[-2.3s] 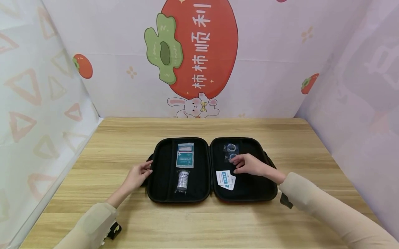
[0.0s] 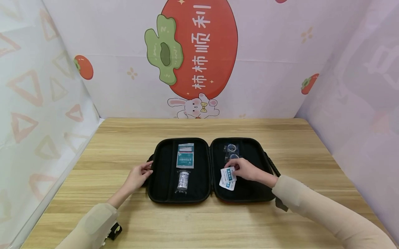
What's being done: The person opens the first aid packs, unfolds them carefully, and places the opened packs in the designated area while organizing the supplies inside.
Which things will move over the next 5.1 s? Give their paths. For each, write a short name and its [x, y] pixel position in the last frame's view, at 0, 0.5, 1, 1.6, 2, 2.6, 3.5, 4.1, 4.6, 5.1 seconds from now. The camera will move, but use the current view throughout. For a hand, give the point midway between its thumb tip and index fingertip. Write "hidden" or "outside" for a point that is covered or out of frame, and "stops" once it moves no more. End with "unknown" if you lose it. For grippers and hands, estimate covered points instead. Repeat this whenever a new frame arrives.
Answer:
white and teal wipe packet: [228, 174] [231, 173] [237, 172] [248, 170] [254, 168] [261, 167] [253, 174] [246, 175] [242, 175] [239, 172]
right hand: [230, 171] [234, 169] [241, 167] [252, 164] [259, 162] [265, 162] [258, 168] [252, 170] [249, 169] [247, 167]

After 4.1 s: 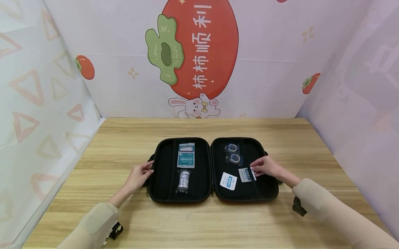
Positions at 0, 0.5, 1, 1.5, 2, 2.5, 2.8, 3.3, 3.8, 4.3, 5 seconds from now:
white and teal wipe packet: [247, 175] [243, 174] [239, 172] [237, 171] stops
right hand: [252, 169] [250, 169] [248, 167] [245, 167] [248, 165] [253, 164] [252, 163] [245, 166] [235, 175] [230, 179] [228, 182]

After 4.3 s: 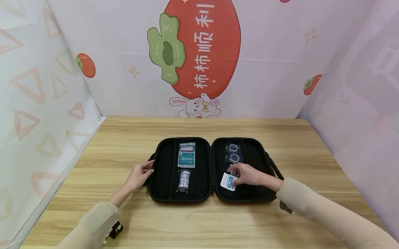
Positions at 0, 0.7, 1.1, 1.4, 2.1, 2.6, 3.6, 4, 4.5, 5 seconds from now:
white and teal wipe packet: [229, 182] [229, 182] [229, 182] [229, 182] [230, 181] [236, 178] [259, 173] [263, 174] [263, 178] [257, 182]
right hand: [230, 179] [228, 182] [228, 183] [228, 181] [234, 176] [241, 173] [264, 167] [268, 166] [266, 171] [262, 176]

